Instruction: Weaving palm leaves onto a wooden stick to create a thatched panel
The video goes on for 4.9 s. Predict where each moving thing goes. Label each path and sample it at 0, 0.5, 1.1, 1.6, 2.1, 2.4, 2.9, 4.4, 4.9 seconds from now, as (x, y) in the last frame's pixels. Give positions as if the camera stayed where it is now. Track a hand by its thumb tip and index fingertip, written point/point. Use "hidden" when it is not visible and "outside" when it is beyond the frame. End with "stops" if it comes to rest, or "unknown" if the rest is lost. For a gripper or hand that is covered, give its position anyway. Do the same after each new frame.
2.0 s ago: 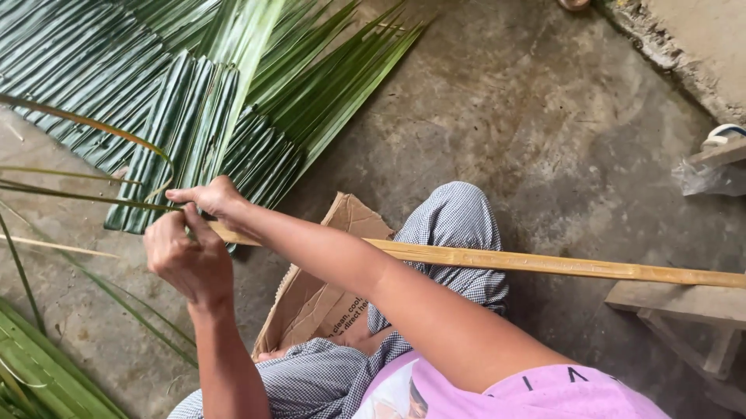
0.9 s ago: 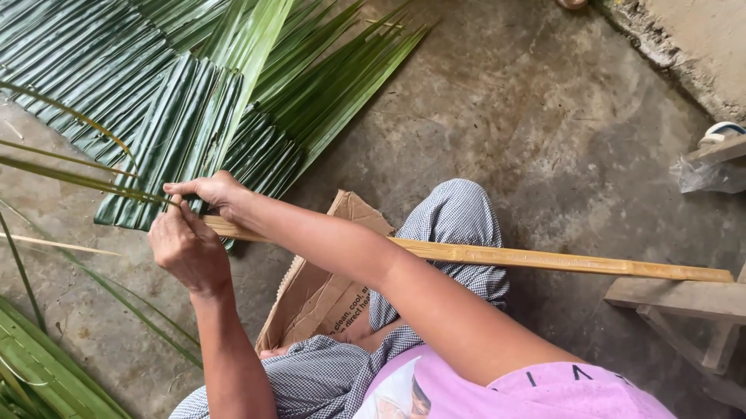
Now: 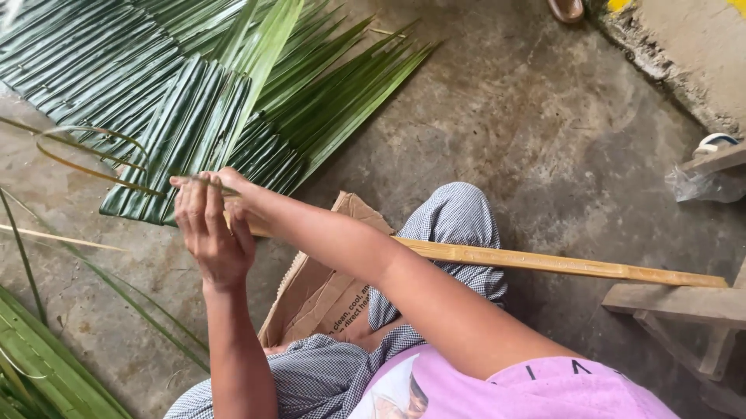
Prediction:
bamboo stick with woven palm panel: (424, 249) (412, 245) (425, 246) (430, 247) (432, 249) (429, 247) (430, 246) (413, 261) (409, 261)
thin stitching strip: (105, 175) (148, 138) (180, 322) (249, 220) (113, 163) (141, 167) (161, 160) (171, 163) (220, 155)
left hand: (239, 208)/(214, 175) (191, 198)/(201, 183) (223, 257)/(208, 190) (222, 201)/(193, 175) (172, 196)/(208, 196) (199, 194)/(235, 200) (237, 210)/(273, 212) (194, 197)/(218, 189) (243, 216)/(265, 209)
right hand: (176, 176)/(186, 188) (163, 180)/(183, 186) (171, 183)/(176, 190) (181, 186)/(189, 202) (187, 187)/(176, 184) (175, 183)/(198, 194) (177, 183)/(198, 188) (193, 192)/(178, 186) (169, 185)/(185, 193)

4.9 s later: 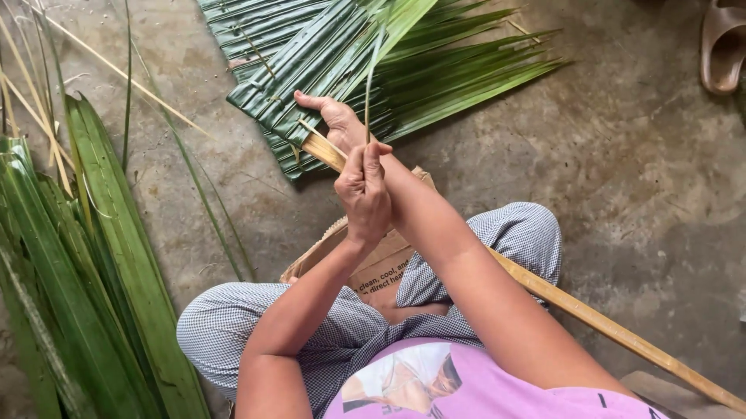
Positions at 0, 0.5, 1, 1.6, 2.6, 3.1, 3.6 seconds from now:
bamboo stick with woven palm panel: (497, 261) (500, 255) (498, 254) (515, 260) (497, 230) (477, 218) (477, 232)
thin stitching strip: (369, 81) (380, 81) (367, 73) (363, 54) (367, 51) (374, 21) (374, 21)
left hand: (373, 148)/(393, 151) (397, 160)/(413, 164) (384, 152)/(406, 150) (364, 122)/(381, 116) (355, 140)/(355, 92) (224, 177)/(211, 165) (163, 243)/(145, 252)
right hand: (297, 91)/(302, 105) (298, 86)/(309, 101) (300, 89)/(309, 104) (356, 121)/(352, 138) (394, 157)/(387, 160) (389, 153)/(382, 159) (388, 159)/(393, 138)

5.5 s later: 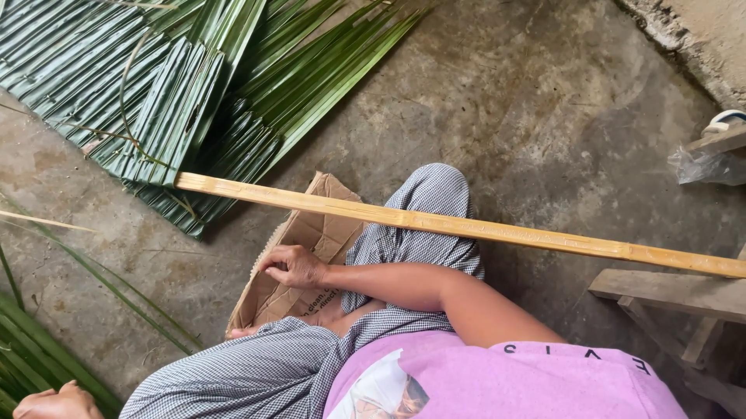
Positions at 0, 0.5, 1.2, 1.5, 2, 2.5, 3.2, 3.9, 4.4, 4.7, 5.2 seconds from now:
long green palm leaf: hidden hidden (24, 308) (82, 314) (208, 272) (254, 217) (220, 265) (222, 262) (215, 274) (192, 303) (185, 314)
long green palm leaf: hidden hidden hidden hidden hidden hidden hidden hidden (20, 319) (13, 330) outside
right hand: (267, 273)/(261, 270) (267, 273)/(261, 270) (270, 267)/(261, 267) (259, 251)/(250, 243) (266, 223)/(251, 195) (277, 166)/(285, 162) (281, 192)/(264, 166) (281, 190)/(266, 165) (284, 189)/(268, 168) (286, 185)/(270, 166) (280, 183)/(264, 170)

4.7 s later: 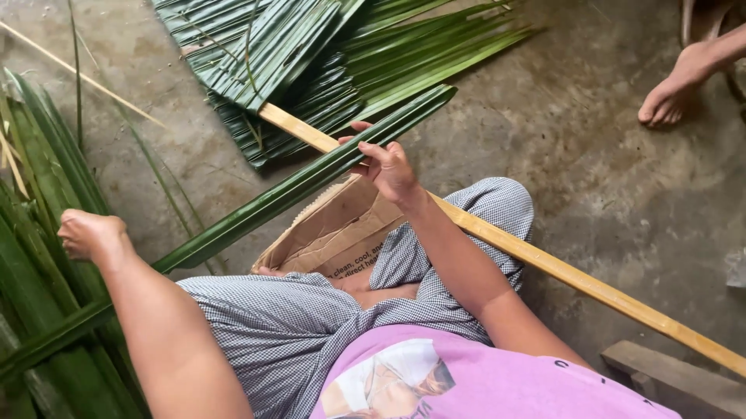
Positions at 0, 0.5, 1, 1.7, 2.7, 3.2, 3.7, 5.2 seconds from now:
long green palm leaf: (239, 223) (230, 231) (260, 210) (305, 187) (311, 182) (313, 182) (318, 184) (294, 180)
long green palm leaf: (64, 186) (50, 182) (72, 203) (301, 174) (299, 159) (298, 156) (306, 157) (292, 150)
left hand: (110, 229)/(95, 223) (63, 202)/(70, 207) (51, 189)/(58, 190) (302, 160)/(312, 152) (306, 169)/(298, 144) (306, 159)/(303, 131) (317, 159)/(314, 133) (303, 154)/(296, 127)
right hand: (363, 146)/(355, 123) (360, 143)/(349, 124) (361, 140)/(352, 121) (353, 146)/(357, 128) (360, 137)/(359, 122) (365, 138)/(381, 132) (366, 131)/(374, 118) (337, 110)/(339, 114)

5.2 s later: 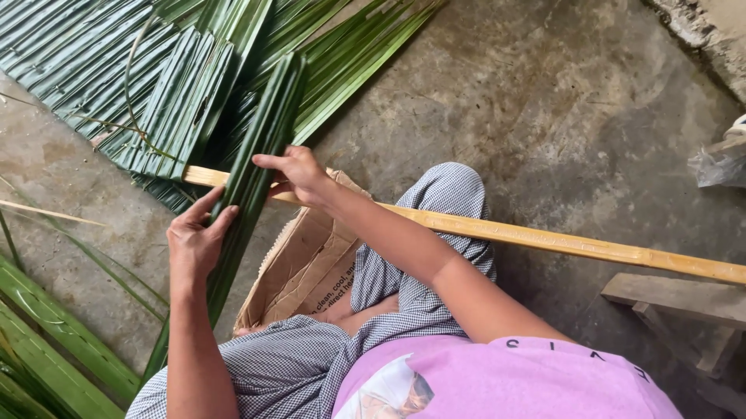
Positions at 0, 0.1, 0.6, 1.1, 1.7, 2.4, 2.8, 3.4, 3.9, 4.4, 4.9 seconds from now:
long green palm leaf: (237, 239) (224, 232) (234, 198) (231, 198) (232, 200) (236, 192) (224, 190) stops
long green palm leaf: (224, 212) (210, 207) (220, 186) (216, 187) (217, 186) (220, 182) (206, 177) stops
left hand: (236, 212)/(219, 189) (221, 208)/(204, 184) (247, 210)/(214, 187) (244, 215)/(210, 190) (241, 214)/(210, 187) (243, 207)/(209, 180) (236, 199)/(196, 175) (235, 202)/(198, 182) (236, 202)/(199, 179) stops
right hand: (254, 158)/(260, 160) (240, 152)/(248, 154) (237, 142)/(253, 144) (234, 146)/(249, 147) (235, 147)/(246, 147) (235, 138)/(251, 139) (223, 127)/(240, 128) (211, 138)/(231, 139) (215, 147)/(234, 148) (208, 151)/(230, 154) (209, 150)/(230, 155)

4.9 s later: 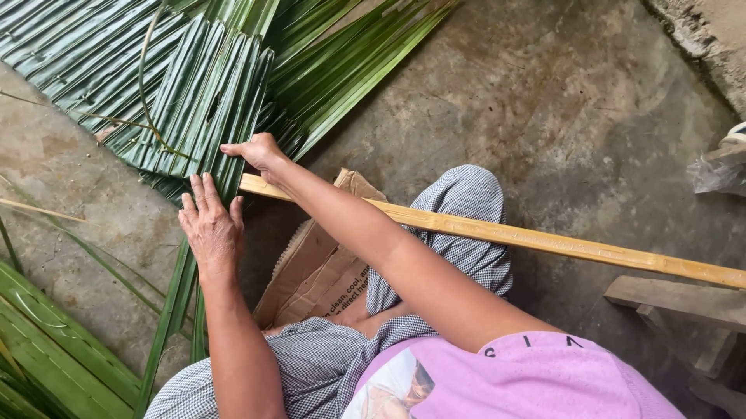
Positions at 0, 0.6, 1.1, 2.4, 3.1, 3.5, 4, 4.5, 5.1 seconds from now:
right hand: (216, 150)/(238, 155) (220, 151)/(239, 153) (222, 150)/(240, 153) (227, 144)/(241, 146) (218, 143)/(238, 151) (211, 159)/(232, 160) (209, 159)/(233, 160) (208, 159)/(231, 164) (205, 163)/(231, 171)

